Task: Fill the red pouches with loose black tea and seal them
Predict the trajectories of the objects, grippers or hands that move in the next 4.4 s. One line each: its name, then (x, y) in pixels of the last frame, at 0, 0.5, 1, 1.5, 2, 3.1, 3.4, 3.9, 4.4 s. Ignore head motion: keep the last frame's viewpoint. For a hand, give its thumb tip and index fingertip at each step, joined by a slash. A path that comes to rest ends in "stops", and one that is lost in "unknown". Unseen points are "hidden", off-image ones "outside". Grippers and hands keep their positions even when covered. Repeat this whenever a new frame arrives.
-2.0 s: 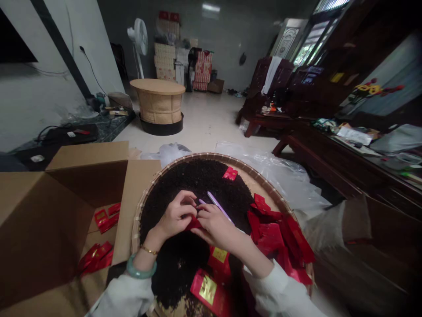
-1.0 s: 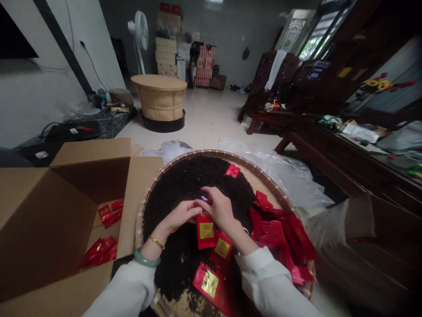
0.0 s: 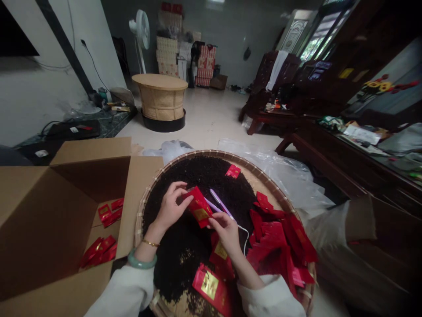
red pouch with gold label: (199, 208) (198, 213) (200, 210) (209, 218) (215, 226) (198, 225) (203, 216) (206, 222) (205, 222)
left hand: (191, 195)/(189, 197) (192, 198)/(192, 204) (194, 199)/(195, 203) (210, 228)/(209, 230) (216, 238)/(217, 201) (211, 225)/(210, 217) (209, 227)/(209, 211) (204, 229)/(211, 200) (203, 229)/(207, 195)
right hand: (209, 218)/(211, 218) (212, 217)/(213, 218) (212, 216)/(213, 213) (212, 218)/(216, 220) (218, 218)/(222, 222) (208, 207)/(209, 208) (215, 209)/(210, 204) (214, 224)/(213, 226) (214, 221)/(210, 224)

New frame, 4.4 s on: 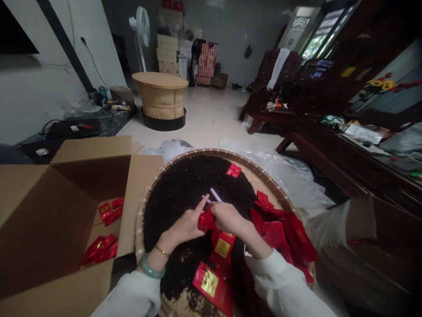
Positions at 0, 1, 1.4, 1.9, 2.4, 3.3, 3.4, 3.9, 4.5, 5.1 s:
red pouch with gold label: (206, 221) (195, 213) (201, 214) (206, 220) (195, 226) (195, 217) (195, 217) (195, 225) stops
purple handheld heat sealer: (215, 199) (215, 199) (215, 199) (215, 199) (215, 199) (216, 202) (217, 197) (207, 206) stops
left hand: (203, 229)/(208, 195) (202, 220)/(190, 186) (210, 225)/(205, 193) (206, 240)/(211, 220) (201, 204)/(200, 208) (207, 215)/(205, 207) (207, 216)/(205, 209) (209, 221)/(205, 216) (197, 198)/(208, 213) (197, 198)/(202, 202)
right hand: (214, 221)/(210, 223) (222, 219)/(216, 212) (200, 210)/(201, 208) (211, 201)/(212, 205) (202, 207)/(207, 210) (215, 209)/(216, 197) (217, 204)/(218, 194) (206, 210)/(201, 204) stops

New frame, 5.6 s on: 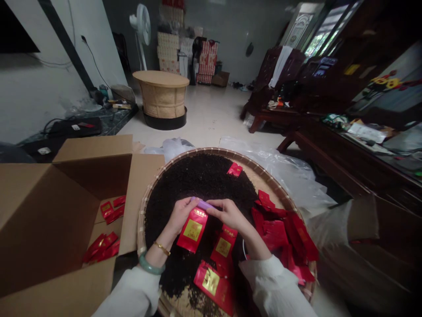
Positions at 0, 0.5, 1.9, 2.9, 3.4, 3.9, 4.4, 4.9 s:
red pouch with gold label: (193, 229) (193, 229) (194, 226) (124, 215) hidden hidden hidden hidden
red pouch with gold label: (224, 245) (224, 245) (224, 245) (224, 245) (224, 245) (208, 232) (202, 228) (189, 223)
purple handheld heat sealer: (207, 207) (207, 206) (222, 206) stops
left hand: (201, 200)/(200, 206) (200, 200)/(199, 207) (202, 203)/(200, 205) (176, 190)/(183, 188) (186, 196)/(189, 193) (213, 224)/(213, 219) (211, 217)/(209, 223) (201, 203)/(207, 218)
right hand: (205, 209)/(200, 208) (205, 209)/(200, 208) (203, 203)/(202, 205) (182, 198)/(174, 199) (227, 250)/(224, 220) (221, 214)/(215, 213) (211, 210)/(211, 207) (206, 212)/(207, 220)

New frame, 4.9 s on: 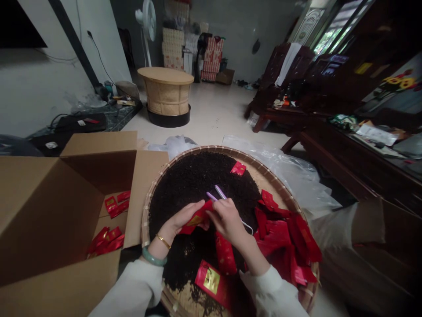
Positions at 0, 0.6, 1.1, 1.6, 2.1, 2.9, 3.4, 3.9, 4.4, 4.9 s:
red pouch with gold label: (197, 218) (202, 226) (209, 232) (207, 233) (210, 230) (191, 208) (187, 204) stops
left hand: (205, 201)/(210, 215) (212, 215)/(205, 229) (217, 226)/(217, 236) (217, 227)/(221, 215) (219, 233)/(217, 236) (187, 193)/(199, 199) (180, 185)/(199, 190) (181, 186)/(200, 190) (181, 187)/(201, 187) (178, 190)/(201, 188)
right hand: (210, 209)/(211, 217) (208, 231)/(207, 229) (210, 241)/(206, 244) (215, 233)/(209, 242) (214, 242)/(209, 243) (211, 247)/(205, 212) (206, 225)/(198, 217) (178, 241)/(177, 219) (182, 229)/(185, 218) (188, 225)/(187, 216)

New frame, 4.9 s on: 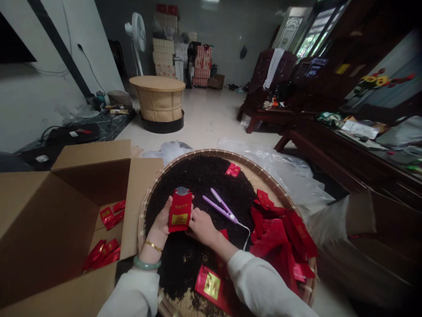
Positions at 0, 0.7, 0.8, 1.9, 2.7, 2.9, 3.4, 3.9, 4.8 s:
red pouch with gold label: (180, 210) (180, 211) (181, 212) (188, 216) (191, 219) stops
handful of loose black tea: hidden (209, 222) (207, 222) (222, 201) (209, 201) (209, 202) (206, 205) (200, 207) hidden
left hand: (172, 196)/(195, 192) (172, 198)/(191, 200) (173, 199)/(192, 200) (189, 209)/(199, 206) (195, 212)/(204, 203) (194, 212)/(204, 201) (193, 213)/(204, 197) (187, 215)/(203, 197) (186, 210)/(204, 201)
right hand: (185, 231)/(184, 222) (207, 205)/(204, 205) (206, 204)/(205, 205) (226, 185)/(224, 189) (221, 179)/(211, 186) (221, 180)/(211, 186) (217, 184)/(206, 187) (217, 195)/(213, 189) (204, 197)/(203, 199)

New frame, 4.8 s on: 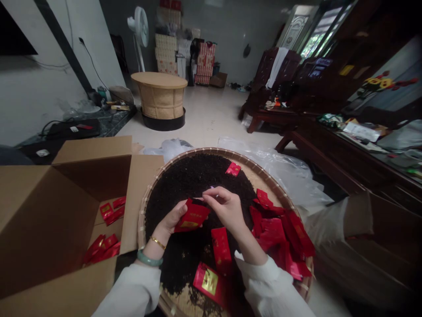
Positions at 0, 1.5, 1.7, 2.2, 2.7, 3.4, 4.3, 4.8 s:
red pouch with gold label: (192, 217) (199, 211) (203, 211) (204, 216) (203, 216) (195, 218) (190, 225) (193, 223)
purple handheld heat sealer: (214, 194) (214, 194) (214, 194) (214, 194) (214, 194) (214, 194) (214, 194) (217, 202)
left hand: (187, 207)/(205, 199) (198, 227)/(210, 214) (205, 230)/(212, 223) (208, 228)/(211, 223) (203, 209)/(208, 208) (202, 207)/(201, 210) (201, 220)/(205, 213) (201, 220)/(204, 210)
right hand: (205, 194)/(204, 196) (208, 193)/(207, 199) (210, 190)/(210, 196) (201, 201)/(216, 211) (202, 200)/(204, 202) (212, 199)/(215, 203) (194, 202)/(196, 206) (219, 210)/(220, 197)

